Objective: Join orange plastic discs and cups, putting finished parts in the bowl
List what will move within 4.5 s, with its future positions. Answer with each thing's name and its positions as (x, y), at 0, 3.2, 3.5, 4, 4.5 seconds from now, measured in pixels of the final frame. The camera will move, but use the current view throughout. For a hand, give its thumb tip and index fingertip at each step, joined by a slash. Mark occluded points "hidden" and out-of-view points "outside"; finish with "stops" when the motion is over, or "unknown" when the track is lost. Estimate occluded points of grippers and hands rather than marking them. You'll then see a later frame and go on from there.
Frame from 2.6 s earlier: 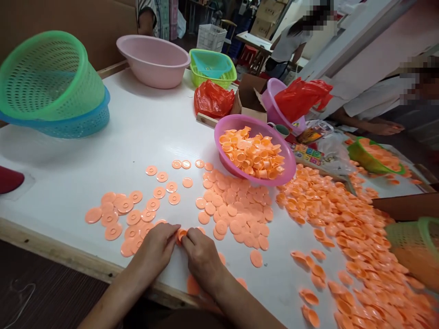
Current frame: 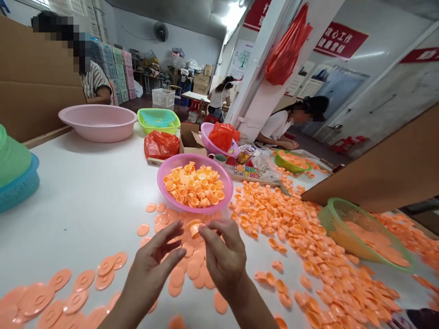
orange plastic disc: (194, 225) (190, 212) (175, 240) (177, 242) hidden
orange plastic cup: (195, 231) (189, 219) (175, 247) (177, 248) hidden
right hand: (211, 235)/(198, 230) (195, 213)/(194, 211) (177, 247)/(175, 238) (177, 247)/(175, 242) (205, 193)/(206, 183)

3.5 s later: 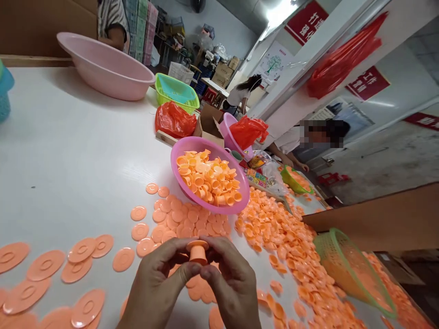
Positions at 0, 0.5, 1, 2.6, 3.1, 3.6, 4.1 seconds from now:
left hand: (200, 257)/(202, 240) (201, 258)/(200, 247) (189, 241)/(184, 226) unknown
right hand: (203, 258)/(199, 242) (201, 256)/(196, 247) (237, 191)/(238, 178) outside outside outside outside

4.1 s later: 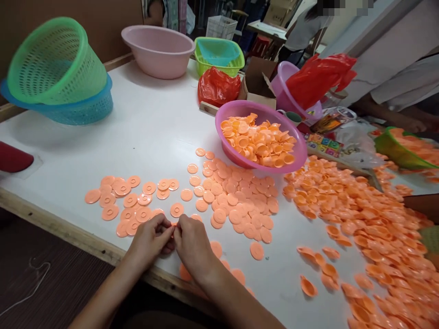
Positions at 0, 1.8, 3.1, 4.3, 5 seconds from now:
orange plastic disc: (177, 210) (181, 223) (181, 214) hidden hidden
orange plastic cup: (308, 286) (302, 282) (184, 215) hidden hidden
orange plastic cup: hidden hidden hidden (313, 256) (176, 224)
left hand: (178, 226)/(171, 229) (185, 231)/(182, 217) (178, 215)/(183, 216) unknown
right hand: (181, 228)/(176, 233) (302, 276)/(296, 278) (187, 217)/(185, 220) (318, 260)/(313, 256) (183, 223)/(180, 227)

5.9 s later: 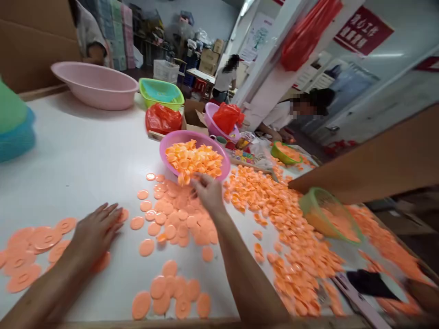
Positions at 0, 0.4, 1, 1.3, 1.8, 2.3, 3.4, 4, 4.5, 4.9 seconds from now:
orange plastic disc: (122, 216) (129, 254) (131, 260) (126, 261) (127, 253) hidden hidden hidden hidden hidden
orange plastic cup: hidden (259, 252) (138, 260) (130, 259) (130, 251) hidden hidden hidden hidden hidden
orange plastic disc: hidden hidden hidden hidden hidden (106, 249) (127, 257) (121, 262) hidden hidden
orange plastic cup: (162, 238) (162, 238) (162, 238) (162, 238) (162, 238) (162, 238) (135, 256) (127, 261) hidden hidden
orange plastic cup: hidden hidden (231, 247) (231, 247) (231, 247) (231, 247) (231, 247) (231, 247) (231, 247) (215, 244)
left hand: (115, 222)/(120, 214) (121, 266)/(125, 250) (128, 262)/(132, 253) (124, 260)/(130, 253) (127, 256)/(124, 267) (104, 251)/(111, 255) (124, 249)/(128, 254) (121, 250)/(124, 252) unknown
right hand: (193, 184)/(193, 182) (260, 245)/(258, 246) (146, 252)/(142, 258) (137, 254)/(134, 261) (134, 255)/(133, 263) unknown

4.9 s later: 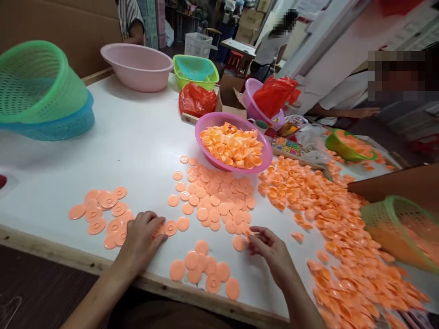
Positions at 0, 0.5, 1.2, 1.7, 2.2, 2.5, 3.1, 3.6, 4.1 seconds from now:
orange plastic disc: (170, 228) (173, 232) (171, 240) (172, 236) (178, 226) hidden hidden hidden hidden
orange plastic cup: (248, 236) (180, 232) (179, 241) (177, 236) (182, 225) hidden hidden hidden hidden
orange plastic cup: hidden hidden hidden hidden hidden hidden (221, 211) (175, 231) hidden
left hand: (164, 229)/(167, 221) (168, 235)/(172, 228) (169, 239)/(172, 235) (168, 234)/(168, 240) (165, 233)/(167, 228) unknown
right hand: (248, 234)/(247, 231) (182, 229)/(179, 232) (177, 235)/(178, 241) (176, 235)/(177, 241) (185, 219)/(187, 222) (275, 179)/(275, 176) (228, 212)/(226, 207) (179, 228)/(175, 227) (176, 230)/(175, 234)

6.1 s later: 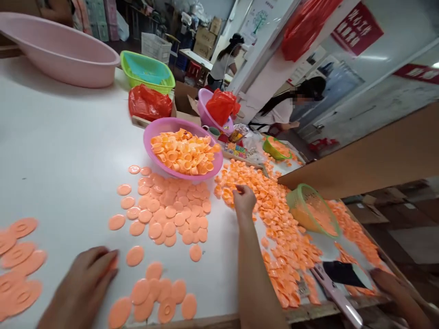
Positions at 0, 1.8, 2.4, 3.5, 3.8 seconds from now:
orange plastic disc: (113, 262) (103, 252) (101, 260) hidden hidden
right hand: (233, 186)/(233, 184) (106, 268)/(106, 269) (112, 263)/(104, 269) (237, 151)/(235, 141) (231, 158)/(228, 155)

